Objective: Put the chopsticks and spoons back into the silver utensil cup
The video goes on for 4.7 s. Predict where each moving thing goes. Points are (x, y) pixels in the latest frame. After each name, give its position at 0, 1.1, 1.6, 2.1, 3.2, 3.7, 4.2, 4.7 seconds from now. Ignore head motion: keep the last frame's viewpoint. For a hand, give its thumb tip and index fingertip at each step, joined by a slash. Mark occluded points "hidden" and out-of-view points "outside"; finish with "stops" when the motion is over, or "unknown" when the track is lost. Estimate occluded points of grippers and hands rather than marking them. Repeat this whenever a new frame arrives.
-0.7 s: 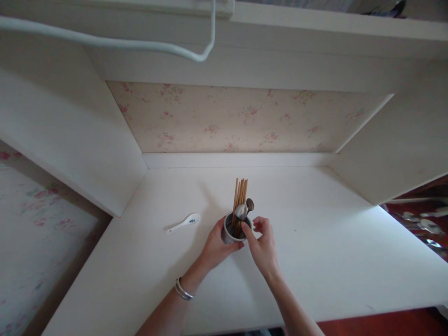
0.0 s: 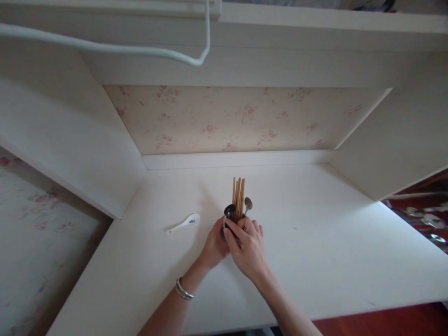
silver utensil cup: (234, 231) (239, 231) (240, 230) (246, 232) (287, 197) stops
long thin metal spoon: (246, 209) (252, 213) (254, 212) (256, 206) (304, 182) (312, 182) stops
wide metal spoon: (230, 213) (234, 213) (234, 213) (237, 208) (286, 182) (295, 180) stops
white ceramic spoon: (186, 222) (192, 221) (203, 211) (250, 218) (295, 193) (302, 192) stops
bunch of wooden chopsticks: (239, 200) (244, 208) (245, 207) (248, 196) (297, 174) (305, 174) stops
right hand: (230, 231)/(226, 222) (227, 239)/(243, 215) (228, 239)/(243, 215) (229, 238)/(241, 216) (279, 199)/(288, 191) (285, 197)/(299, 190) (287, 203)/(314, 192) (238, 231)/(241, 245)

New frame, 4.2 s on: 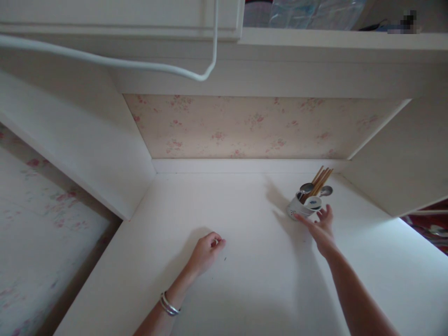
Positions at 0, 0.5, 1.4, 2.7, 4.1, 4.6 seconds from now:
left hand: (224, 240)/(223, 246) (229, 237)/(221, 250) (228, 241)/(224, 255) stops
right hand: (296, 214)/(325, 205) (244, 241)/(248, 256) (229, 244)/(229, 258) stops

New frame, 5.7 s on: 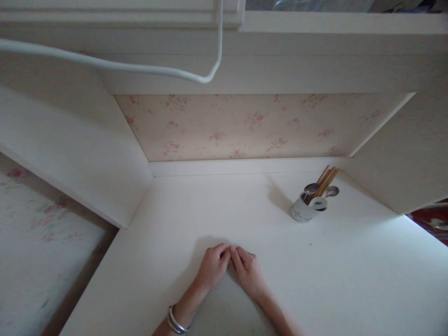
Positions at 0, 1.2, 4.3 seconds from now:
silver utensil cup: (304, 209) (305, 210) (237, 270)
long thin metal spoon: (329, 193) (326, 193) (167, 199)
wide metal spoon: (310, 190) (307, 190) (178, 182)
white ceramic spoon: (318, 203) (314, 204) (176, 193)
bunch of wooden chopsticks: (323, 184) (319, 184) (174, 204)
left hand: (230, 248)/(227, 262) (230, 249)/(227, 255) (164, 190)/(163, 190)
right hand: (231, 251)/(232, 265) (295, 210)/(309, 205) (243, 267)/(235, 254)

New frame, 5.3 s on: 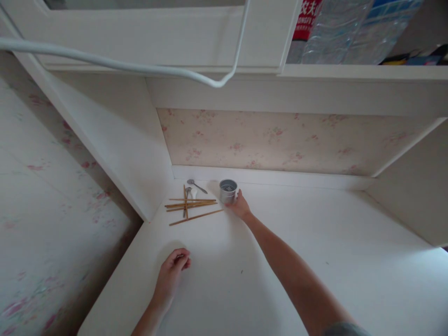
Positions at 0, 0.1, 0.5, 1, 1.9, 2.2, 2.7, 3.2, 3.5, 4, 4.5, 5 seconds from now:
left hand: (189, 254)/(189, 254) (187, 253)/(188, 252) (227, 246)/(228, 247) (252, 248)/(249, 258) stops
right hand: (226, 204)/(237, 188) (229, 208)/(241, 193) (241, 245)/(238, 251) (245, 263)/(240, 264) stops

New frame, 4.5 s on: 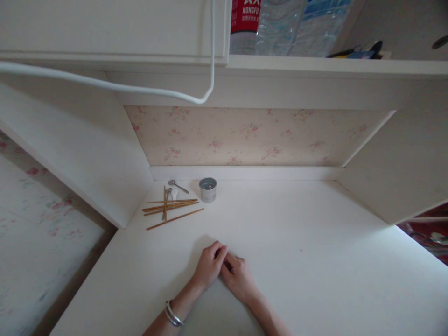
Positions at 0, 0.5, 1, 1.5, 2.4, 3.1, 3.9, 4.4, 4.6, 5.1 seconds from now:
left hand: (227, 247)/(225, 258) (227, 247)/(225, 258) (227, 247)/(224, 258) (227, 247)/(225, 258) (227, 248)/(225, 259) (227, 247)/(225, 258) (226, 246)/(224, 258) (208, 221)/(208, 230) (192, 197)/(190, 195) (190, 195)/(186, 190)
right hand: (222, 263)/(217, 265) (222, 263)/(218, 265) (221, 263)/(218, 266) (221, 263)/(218, 265) (221, 263)/(218, 265) (221, 263)/(217, 264) (222, 263)/(217, 264) (218, 260)/(219, 269) (216, 258)/(218, 267) (217, 253)/(218, 264)

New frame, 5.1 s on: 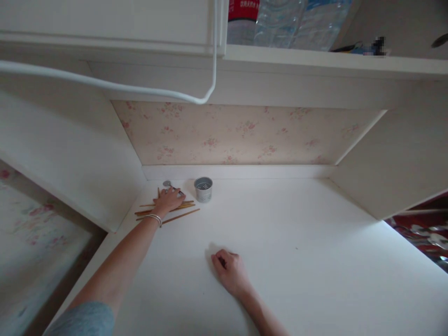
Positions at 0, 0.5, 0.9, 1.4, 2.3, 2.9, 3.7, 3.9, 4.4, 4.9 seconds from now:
silver utensil cup: (204, 189) (204, 189) (204, 189) (204, 191) (238, 232) stops
wide metal spoon: (172, 187) (176, 215) (175, 218) (179, 220) stops
bunch of wooden chopsticks: (168, 210) (165, 253) (164, 258) (169, 262) stops
single wooden chopstick: (159, 198) (158, 235) (157, 239) (153, 259) (153, 259) (155, 256) (167, 257) (173, 253) (211, 222) (236, 204)
left hand: (186, 195)/(181, 190) (187, 230)/(185, 221) (188, 233)/(186, 223) (211, 294)/(216, 298) (202, 288)/(206, 294) (159, 249)/(155, 246) (170, 247)/(170, 233) (176, 246)/(175, 234) (212, 220)/(213, 213) (238, 210)/(237, 208)
right hand: (214, 256)/(215, 266) (214, 259)/(215, 268) (211, 233)/(209, 229) (205, 198)/(204, 193) (245, 240)/(244, 235) (250, 256)/(251, 242) (254, 265)/(252, 256) (254, 264)/(252, 257) (254, 265)/(251, 257) (253, 265)/(249, 261)

